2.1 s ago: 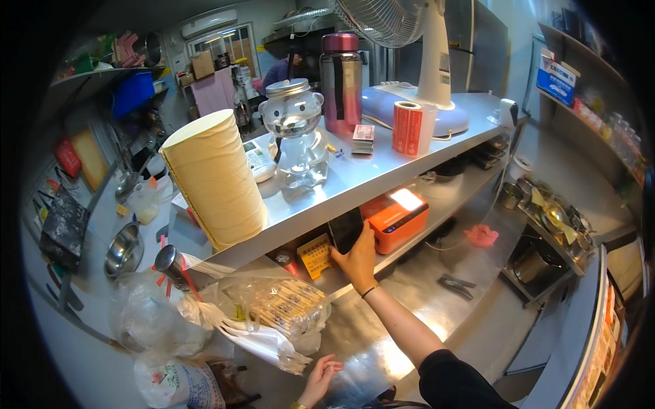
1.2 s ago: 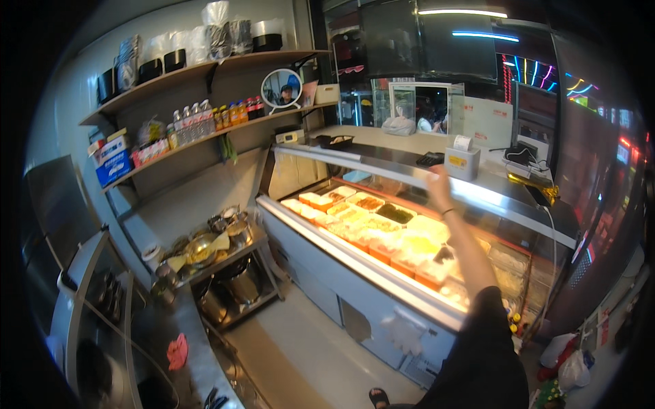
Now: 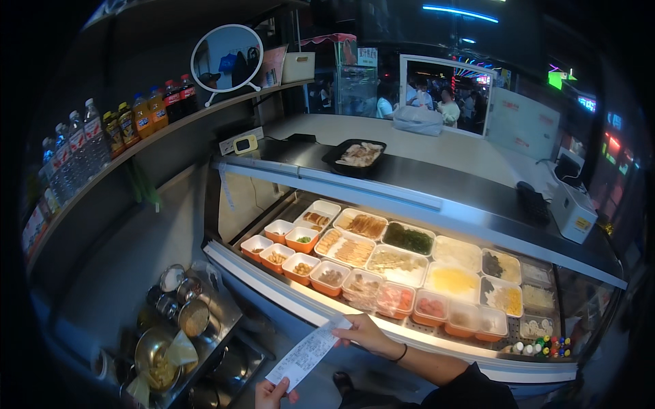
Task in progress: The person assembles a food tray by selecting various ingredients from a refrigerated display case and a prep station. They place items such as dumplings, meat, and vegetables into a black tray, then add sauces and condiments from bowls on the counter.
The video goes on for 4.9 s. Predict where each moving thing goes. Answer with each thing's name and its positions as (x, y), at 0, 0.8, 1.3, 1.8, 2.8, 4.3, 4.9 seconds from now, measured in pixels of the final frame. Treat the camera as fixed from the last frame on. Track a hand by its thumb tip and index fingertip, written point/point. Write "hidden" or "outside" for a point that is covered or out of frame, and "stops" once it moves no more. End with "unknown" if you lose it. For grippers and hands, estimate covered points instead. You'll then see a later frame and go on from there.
long white order receipt: (308, 354) (268, 237) (271, 202) (279, 202) (277, 198) stops
left hand: (285, 382)/(291, 380) (243, 252)/(251, 255) (259, 227)/(268, 224) (274, 222)/(286, 225) (279, 226)/(288, 229) (273, 267)/(274, 266) (271, 267)/(272, 268)
right hand: (334, 332)/(329, 330) (310, 245)/(315, 258) (279, 197)/(280, 191) (285, 190)/(282, 181) (294, 198)/(289, 189) (173, 224)/(184, 231) (154, 235)/(161, 229)

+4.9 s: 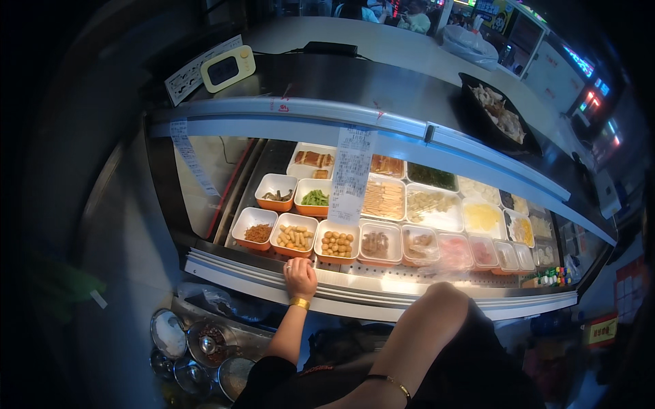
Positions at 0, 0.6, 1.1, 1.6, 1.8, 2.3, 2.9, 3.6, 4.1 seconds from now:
right hand: outside (382, 191)/(389, 182) (358, 215)/(354, 208) (359, 212)/(359, 211) (362, 213)/(362, 211) (364, 210)/(365, 214) (372, 186)/(369, 181) (377, 168)/(361, 167) (376, 169)/(361, 175)

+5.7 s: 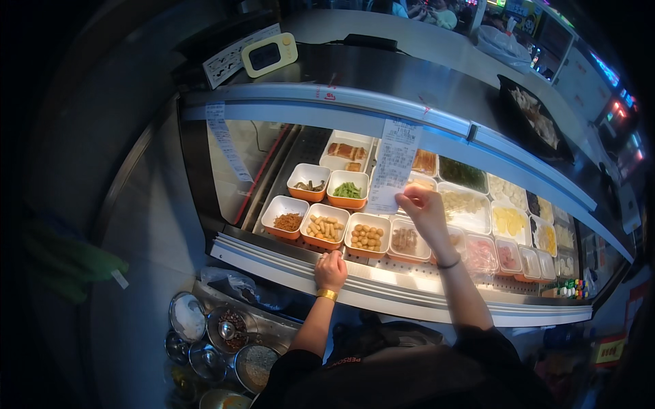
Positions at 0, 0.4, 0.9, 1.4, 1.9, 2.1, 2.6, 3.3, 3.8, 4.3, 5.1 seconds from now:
long white order receipt: (394, 167) (379, 182) (379, 182) hidden hidden hidden hidden hidden hidden hidden hidden
left hand: (339, 257)/(340, 256) (346, 253)/(346, 250) (314, 388)/(313, 384) unknown
right hand: (398, 197)/(398, 199) (421, 198)/(423, 179) (304, 333)/(302, 333) outside outside outside outside outside outside outside outside

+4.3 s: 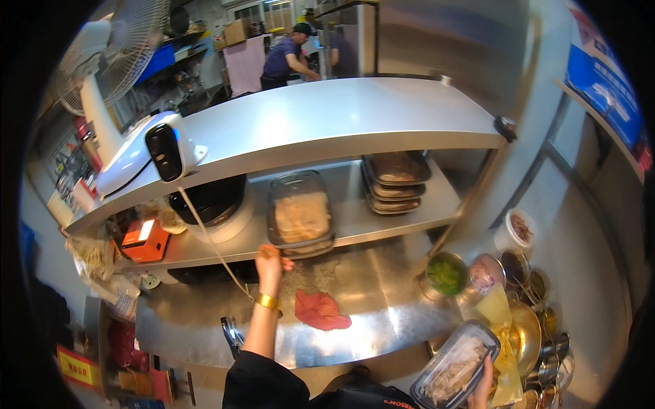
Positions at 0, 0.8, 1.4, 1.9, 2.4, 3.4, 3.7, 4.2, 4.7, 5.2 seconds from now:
clear-lidded black chicken container: (455, 368) (473, 378) (469, 373) (468, 371) (464, 376) stops
stack of two lidded black containers: (301, 214) (293, 203) stops
clear-lidded black chicken container: (396, 168) (396, 168) (386, 192) (386, 204) (380, 184) (386, 165) (386, 165) (373, 180) stops
stack of two lidded black containers: (395, 197) (395, 199) (389, 237) (388, 257) (382, 224) (397, 215) (397, 215) (397, 215) (376, 216) (358, 208)
left hand: (275, 243)/(277, 247) (372, 204)/(370, 208) (365, 247)/(365, 253) (362, 259)/(364, 261) (353, 234)/(356, 240) (344, 165)/(346, 178) (340, 166)/(341, 178) (367, 233)/(376, 248) (362, 225)/(372, 232) (347, 218)/(355, 225)
right hand: (491, 357)/(480, 351) (506, 371)/(500, 365) (504, 364)/(496, 359) (502, 364)/(492, 360) (497, 368)/(487, 362) (498, 372)/(488, 365) (499, 372)/(489, 365) (497, 371)/(486, 364) (499, 369)/(488, 362) (502, 371)/(493, 363)

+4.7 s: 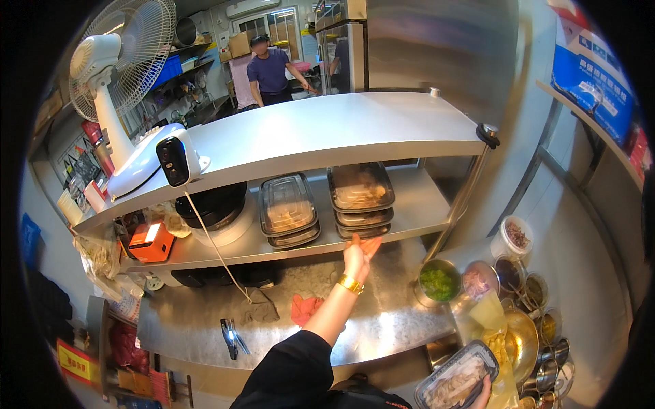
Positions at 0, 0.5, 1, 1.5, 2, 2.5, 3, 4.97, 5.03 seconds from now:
clear-lidded black chicken container: (456, 378) (458, 381) (475, 368) (485, 369) (475, 372) (474, 349) (494, 338) (458, 341) (461, 344)
stack of two lidded black containers: (363, 222) (347, 215) stops
left hand: (353, 232)/(362, 239) (339, 225)/(347, 232) (313, 230)/(323, 230) (281, 228)/(288, 235) (296, 243)/(305, 249) (442, 340)/(451, 316) (449, 330)/(461, 305) (453, 330)/(448, 326) (454, 333)/(449, 330)
right hand: (490, 373)/(479, 367) (492, 375)/(484, 368) (509, 365)/(502, 355) (520, 367)/(514, 355) (515, 365)/(506, 356) (511, 344)/(507, 331) (536, 348)/(531, 323) outside outside

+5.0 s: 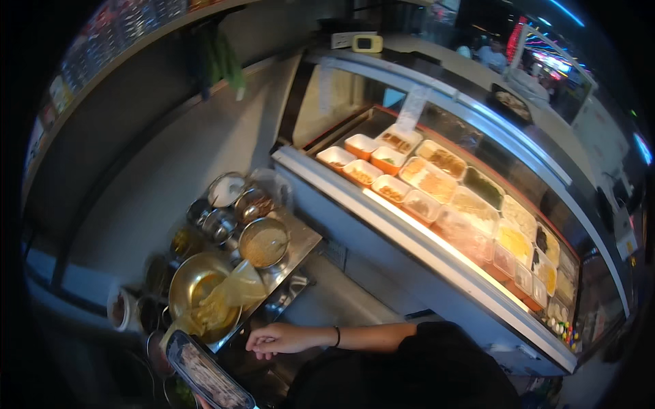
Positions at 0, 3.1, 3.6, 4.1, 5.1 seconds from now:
open black tray of chicken: (511, 104) hidden (161, 305) (166, 301) (184, 233)
clear-lidded black chicken container: (208, 374) outside hidden hidden hidden

